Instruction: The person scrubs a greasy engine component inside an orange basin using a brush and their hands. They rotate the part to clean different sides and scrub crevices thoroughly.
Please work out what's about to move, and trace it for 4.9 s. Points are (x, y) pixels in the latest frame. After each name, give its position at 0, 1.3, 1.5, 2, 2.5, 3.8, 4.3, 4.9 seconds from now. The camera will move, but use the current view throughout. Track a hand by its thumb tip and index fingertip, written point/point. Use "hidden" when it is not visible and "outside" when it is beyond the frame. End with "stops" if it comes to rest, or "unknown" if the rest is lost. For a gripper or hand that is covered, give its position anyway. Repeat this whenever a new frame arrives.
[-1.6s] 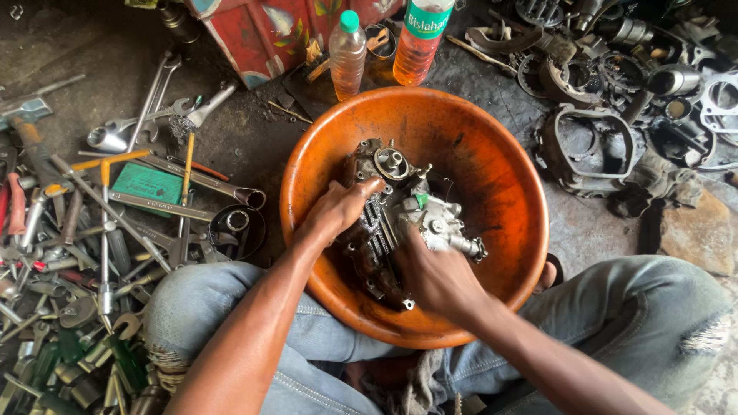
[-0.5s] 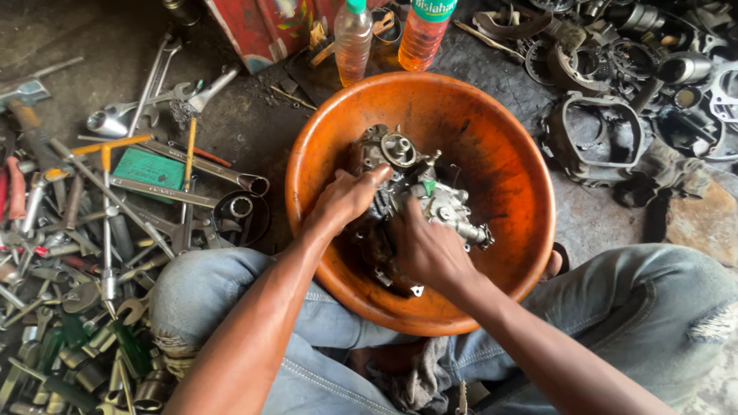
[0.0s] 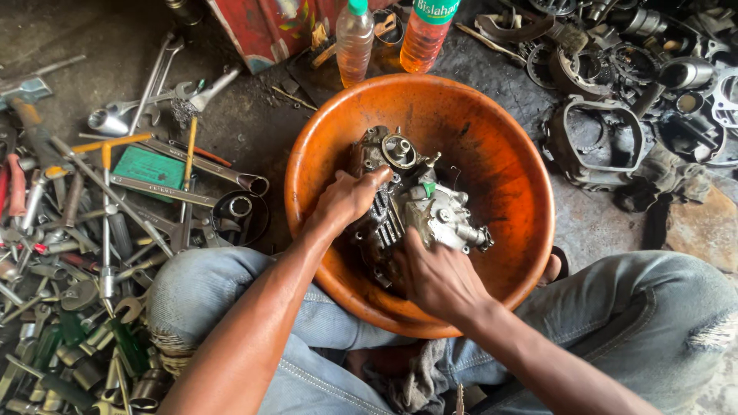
small dark scrubbing brush: (400, 251) hidden hidden hidden hidden (419, 238) (433, 272) (409, 241)
left hand: (377, 172)/(388, 166) (371, 164)/(373, 171) (367, 164)/(369, 168) (368, 164)/(370, 172) (381, 166)/(370, 173) (383, 165)/(353, 178) (386, 165)/(346, 177) (379, 174)/(381, 171)
right hand: (399, 255)/(412, 243) (486, 197)/(487, 195) (465, 202)/(443, 161) (449, 189)/(435, 152) (473, 190)/(483, 181) (416, 234)/(415, 237) (427, 268)/(431, 269) (408, 235)/(406, 223)

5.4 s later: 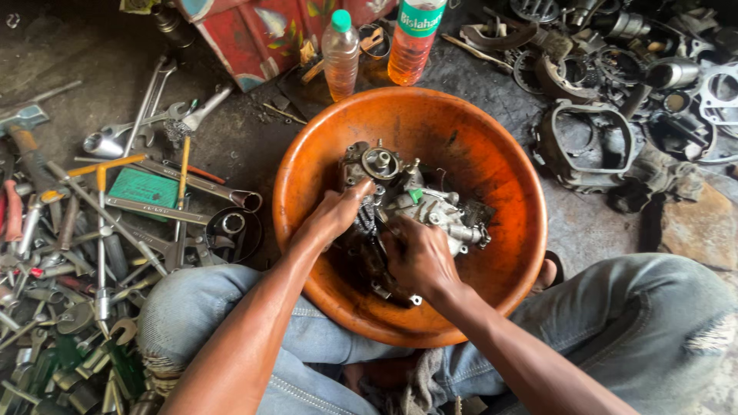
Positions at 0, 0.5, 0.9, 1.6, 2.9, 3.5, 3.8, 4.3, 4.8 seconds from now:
small dark scrubbing brush: (389, 236) (384, 243) (381, 232) (389, 241) (389, 221) (388, 213) (402, 215) hidden hidden
left hand: (370, 182)/(360, 193) (363, 181)/(364, 189) (365, 185)/(365, 195) (363, 186)/(368, 191) (371, 179)/(357, 198) (373, 179)/(347, 201) (368, 178)/(353, 193) (364, 179)/(349, 195) (366, 176)/(359, 209)
right hand: (388, 235)/(387, 224) (390, 240)/(382, 233) (385, 237)/(379, 231) (387, 236)/(382, 232) (394, 220)/(388, 208) (395, 213)/(394, 212) (402, 216)/(398, 208) (397, 205)/(392, 200) (398, 208)/(388, 198)

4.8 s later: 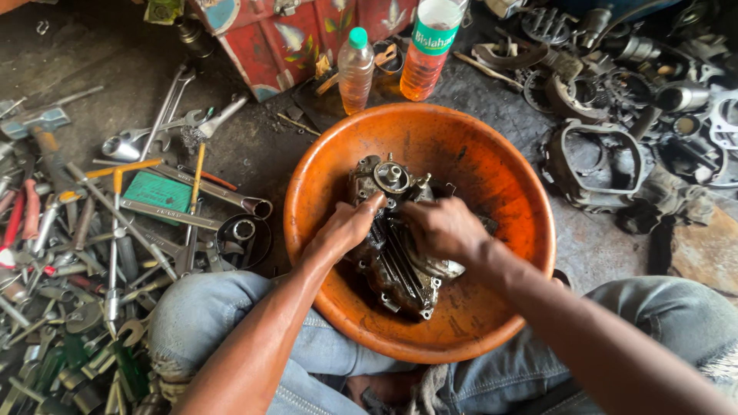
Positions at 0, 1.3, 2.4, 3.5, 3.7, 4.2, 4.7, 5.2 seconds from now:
small dark scrubbing brush: hidden hidden hidden (390, 223) (391, 223) (398, 223) (404, 241) (401, 230)
left hand: (379, 189)/(370, 221) (370, 188)/(359, 225) (378, 185)/(373, 212) (379, 188)/(360, 208) (379, 192)/(372, 205) (377, 192)/(372, 201) (374, 192)/(378, 198) (378, 196)/(382, 202)
right hand: (410, 222)/(401, 211) (407, 197)/(401, 203) (410, 195)/(400, 199) (396, 224)/(399, 228) (401, 226)/(402, 223) (400, 224)/(399, 223) (406, 235)/(401, 236) (400, 231)/(401, 229)

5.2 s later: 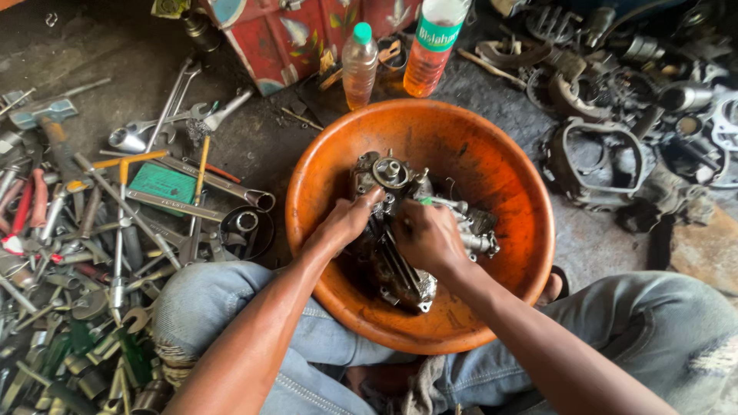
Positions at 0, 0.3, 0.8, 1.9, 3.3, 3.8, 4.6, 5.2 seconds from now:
small dark scrubbing brush: (400, 222) (404, 219) (433, 268) (422, 275) (405, 239) (398, 249) stops
right hand: (399, 223)/(400, 222) (397, 219)/(404, 217) (416, 266)/(432, 270) (411, 268)/(417, 266) (398, 241)/(403, 241) (398, 250)/(398, 249) (393, 242)/(401, 237) (395, 247)/(398, 248)

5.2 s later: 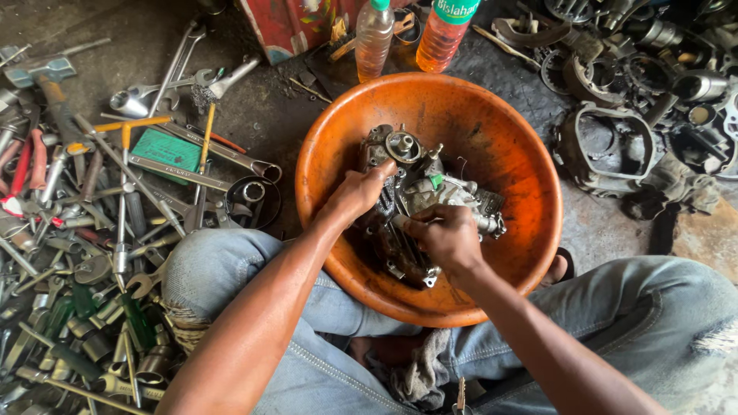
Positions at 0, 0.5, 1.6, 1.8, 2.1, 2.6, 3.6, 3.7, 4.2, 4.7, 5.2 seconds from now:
greasy metal engine cover: (417, 204) (420, 205) (425, 198) (420, 199) (397, 225) (396, 220) (383, 204) (386, 202) (382, 207) stops
small dark scrubbing brush: (409, 221) (409, 229) hidden hidden hidden hidden (467, 145) (460, 135) (432, 147) (429, 142) (432, 133)
left hand: (383, 162)/(390, 164) (385, 173)/(398, 157) (406, 178)/(375, 168) (400, 163)/(391, 168) (409, 158)/(408, 164) (425, 149)/(422, 160) (410, 122)/(376, 122) (415, 111)/(396, 115) (401, 112)/(387, 111) (398, 106)/(377, 124) (404, 101)/(375, 123)
right hand: (407, 222)/(409, 223) (398, 231)/(410, 230) (483, 171)/(486, 162) (488, 178)/(484, 173) (482, 203)/(477, 182) (459, 188)/(457, 179) (466, 150)/(467, 143) (464, 139)/(460, 126) (435, 157)/(440, 153) (435, 154)/(435, 142) (443, 141)/(440, 126)

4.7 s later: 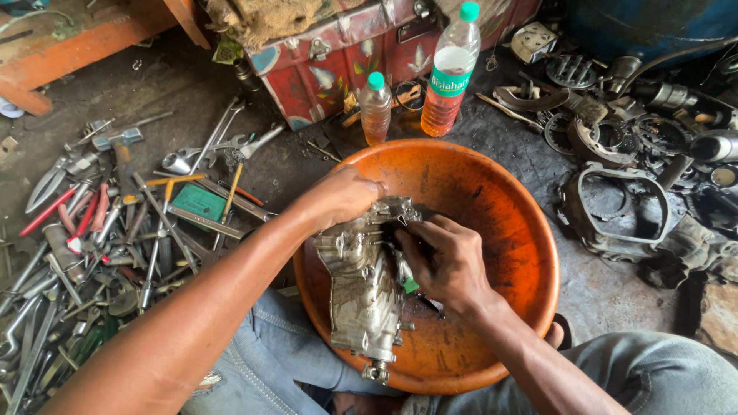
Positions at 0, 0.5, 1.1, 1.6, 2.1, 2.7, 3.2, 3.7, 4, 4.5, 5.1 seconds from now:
greasy metal engine cover: (366, 280) (367, 285) (367, 288) (366, 288) (363, 288) (373, 288) (374, 277) (376, 263) (372, 259) (369, 247) (366, 244)
small dark scrubbing brush: (399, 229) (400, 221) (397, 223) (400, 239) (405, 253) (394, 213) (412, 223) (434, 232) (461, 218) (456, 251) hidden
left hand: (383, 188)/(367, 202) (386, 185)/(365, 202) (389, 187)/(362, 206) (383, 193)/(360, 208) (366, 195)/(360, 211) (354, 215)/(353, 212) (381, 188)/(377, 195) (380, 182)/(378, 180) (380, 179)/(383, 179) (407, 180)/(396, 169) (411, 183)/(413, 171)
right hand: (405, 241)/(405, 229) (410, 230)/(408, 216) (406, 237)/(407, 221) (405, 243)/(407, 235) (419, 257)/(407, 237) (408, 234)/(399, 215) (422, 233)/(418, 217) (431, 241)/(426, 229) (471, 227)/(471, 215) (452, 276)/(454, 255) (460, 304)/(456, 288)

